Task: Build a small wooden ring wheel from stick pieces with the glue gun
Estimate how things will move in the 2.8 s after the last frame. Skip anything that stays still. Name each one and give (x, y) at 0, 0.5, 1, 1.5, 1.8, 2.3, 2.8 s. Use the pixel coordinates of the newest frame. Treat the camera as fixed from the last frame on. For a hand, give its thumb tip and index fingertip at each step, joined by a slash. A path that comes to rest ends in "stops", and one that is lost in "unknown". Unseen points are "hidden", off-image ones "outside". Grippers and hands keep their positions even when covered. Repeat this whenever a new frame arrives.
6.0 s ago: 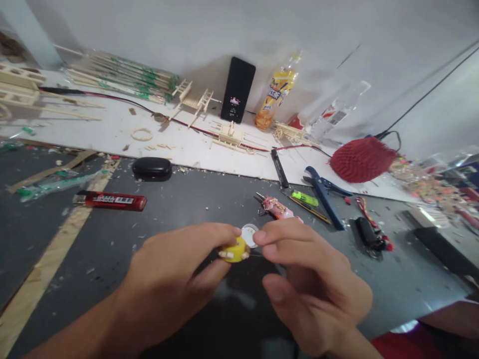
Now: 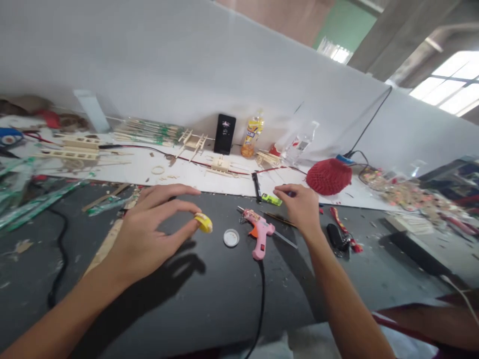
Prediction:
yellow bottle cap ringed with wooden pieces: (204, 222) (209, 232) (234, 215) (226, 223) (220, 235) (205, 264) (200, 261)
left hand: (195, 211)/(198, 214) (202, 230)/(198, 231) (106, 206)/(79, 241) (129, 219)/(141, 199) (175, 238)/(186, 224) (210, 273)/(207, 252) (204, 271)/(203, 252)
right hand: (269, 186)/(275, 192) (201, 246)/(206, 238) (235, 215)/(232, 215) (229, 222)/(226, 223) (227, 232)/(220, 236) (210, 251)/(202, 258) (202, 265)/(201, 260)

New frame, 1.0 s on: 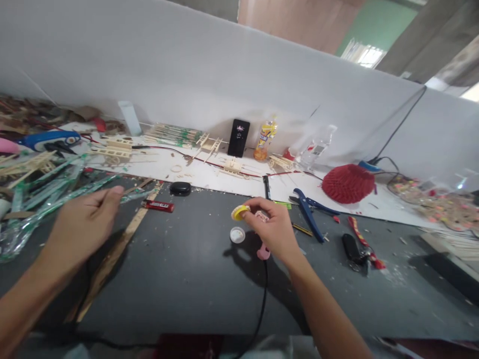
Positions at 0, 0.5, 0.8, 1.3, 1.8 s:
yellow bottle cap ringed with wooden pieces: (240, 212) (232, 220) (226, 229) (210, 252) (206, 249)
left hand: (134, 194)/(113, 220) (151, 207)/(161, 191) (186, 228)/(197, 217) (213, 260)/(213, 242) (208, 258)/(209, 241)
right hand: (241, 212)/(239, 212) (236, 218)/(232, 219) (232, 226)/(225, 229) (215, 242)/(207, 246) (208, 253)/(206, 248)

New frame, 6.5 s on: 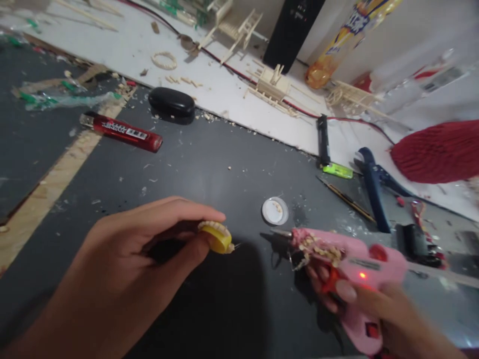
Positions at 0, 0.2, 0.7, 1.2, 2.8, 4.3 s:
yellow bottle cap ringed with wooden pieces: (216, 237) (216, 237) (224, 252) (228, 271) (193, 258) hidden
pink hot glue gun: (356, 271) (354, 272) (359, 291) (359, 291) hidden hidden
left hand: (212, 231)/(214, 227) (208, 230)/(216, 227) (215, 238)/(231, 240) (228, 255)/(238, 267) (208, 258)/(200, 237) unknown
right hand: (332, 282)/(326, 303) (358, 272)/(341, 292) (294, 215)/(281, 220) (283, 202)/(288, 214) unknown

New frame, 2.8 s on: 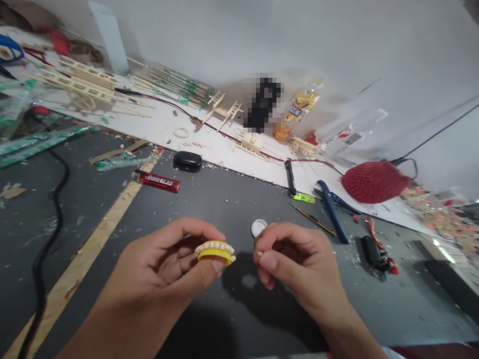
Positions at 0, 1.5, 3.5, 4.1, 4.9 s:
yellow bottle cap ringed with wooden pieces: (215, 254) (224, 266) (222, 259) (223, 261) (223, 263)
left hand: (223, 252)/(217, 243) (236, 266)/(224, 262) (248, 263)/(226, 254) (239, 271)/(223, 257) (231, 261)/(224, 251)
right hand: (246, 268)/(257, 255) (236, 277)/(245, 266) (224, 279)/(232, 261) (234, 267)/(239, 267) (222, 279)/(237, 272)

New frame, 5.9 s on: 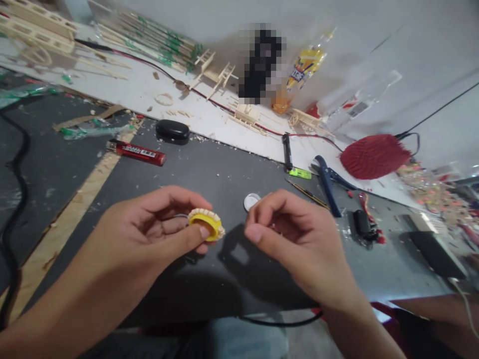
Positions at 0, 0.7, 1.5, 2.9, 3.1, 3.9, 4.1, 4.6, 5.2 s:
yellow bottle cap ringed with wooden pieces: (206, 225) (202, 229) (185, 195) hidden (176, 182) stops
green lighter: (300, 174) (300, 174) (300, 174) (317, 157) (316, 90) (174, 198) (174, 201) (174, 198) (209, 142)
left hand: (218, 221)/(206, 203) (211, 229)/(210, 218) (190, 192)/(188, 193) (316, 159)/(313, 151) (307, 102)/(301, 91) (181, 198)/(159, 200) (178, 200)/(155, 207) (179, 199)/(158, 209) (202, 144)/(191, 146)
right hand: (237, 229)/(261, 233) (212, 240)/(211, 249) (297, 186)/(302, 190) (328, 185)/(330, 190) (327, 184)/(327, 189) (334, 180)/(339, 180) (331, 180)/(336, 181) (331, 180)/(336, 181) (328, 176)/(330, 176)

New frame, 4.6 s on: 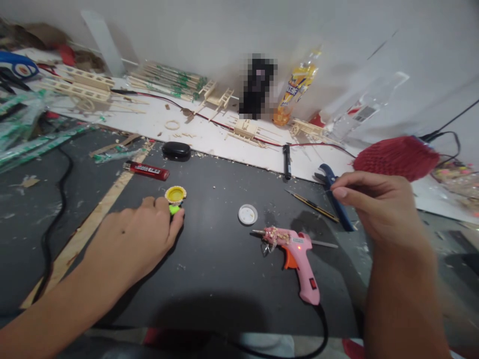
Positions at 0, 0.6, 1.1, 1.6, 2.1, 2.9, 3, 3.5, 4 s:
yellow bottle cap ringed with wooden pieces: (176, 194) (176, 194) (176, 194) (175, 192) (177, 196) (167, 174) (178, 187) (190, 216) (156, 204)
green lighter: (174, 208) (200, 159) (234, 160) (223, 161) (223, 161) (223, 161) (223, 161) (223, 161) (231, 158)
left hand: (178, 210)/(162, 219) (193, 161)/(188, 162) (233, 162)/(232, 148) (186, 190)/(194, 178) (178, 200)/(185, 196) (167, 178)/(171, 166) (175, 195)/(186, 171) (178, 219)/(206, 193) (141, 199)/(170, 174)
right hand: (326, 190)/(332, 190) (319, 185)/(322, 185) (296, 173)/(298, 197) (260, 171)/(278, 189) (305, 157)/(308, 172) unknown

